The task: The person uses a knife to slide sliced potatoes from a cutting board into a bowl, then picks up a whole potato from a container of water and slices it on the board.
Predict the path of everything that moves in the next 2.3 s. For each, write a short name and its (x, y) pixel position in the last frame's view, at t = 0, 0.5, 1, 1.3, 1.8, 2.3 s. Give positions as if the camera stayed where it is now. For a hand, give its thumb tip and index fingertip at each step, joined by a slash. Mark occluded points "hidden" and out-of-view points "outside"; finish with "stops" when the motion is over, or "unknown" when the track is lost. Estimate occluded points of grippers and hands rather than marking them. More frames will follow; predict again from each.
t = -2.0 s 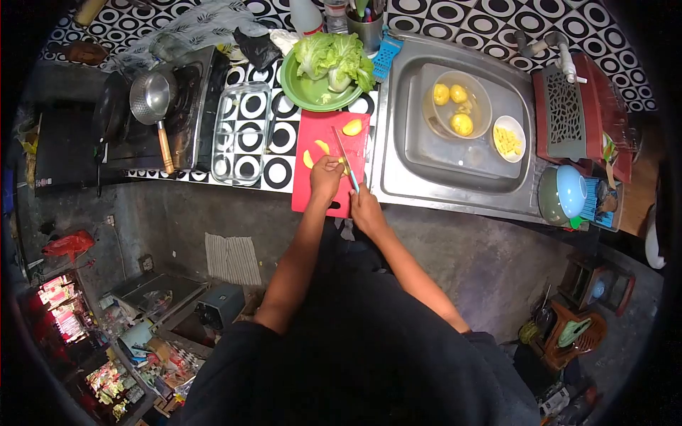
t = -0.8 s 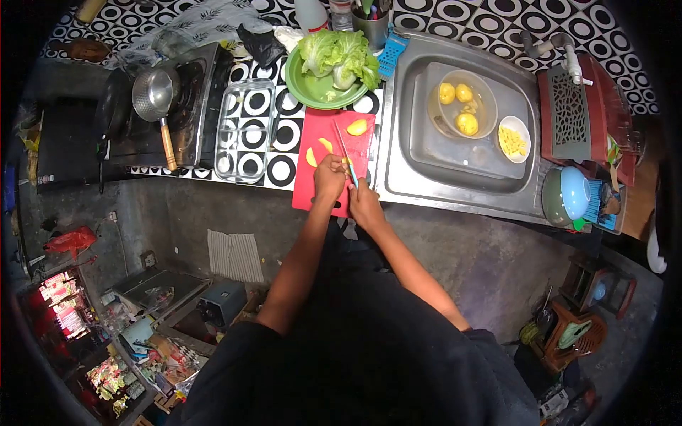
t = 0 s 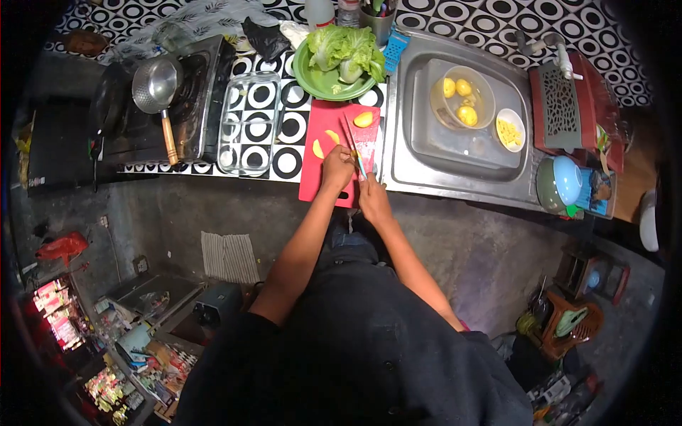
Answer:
kitchen knife with light blue handle: (355, 148) (359, 161) (360, 162) stops
yellow potato slice: (353, 155) (355, 166) (356, 167) (358, 173) stops
left hand: (348, 158)/(350, 154) (353, 165)/(352, 162) (352, 166)/(352, 162) stops
right hand: (361, 178)/(365, 182) (360, 188)/(365, 192) (360, 190)/(367, 193) (363, 197)/(370, 197) (363, 197)/(368, 194) (363, 195)/(365, 194)

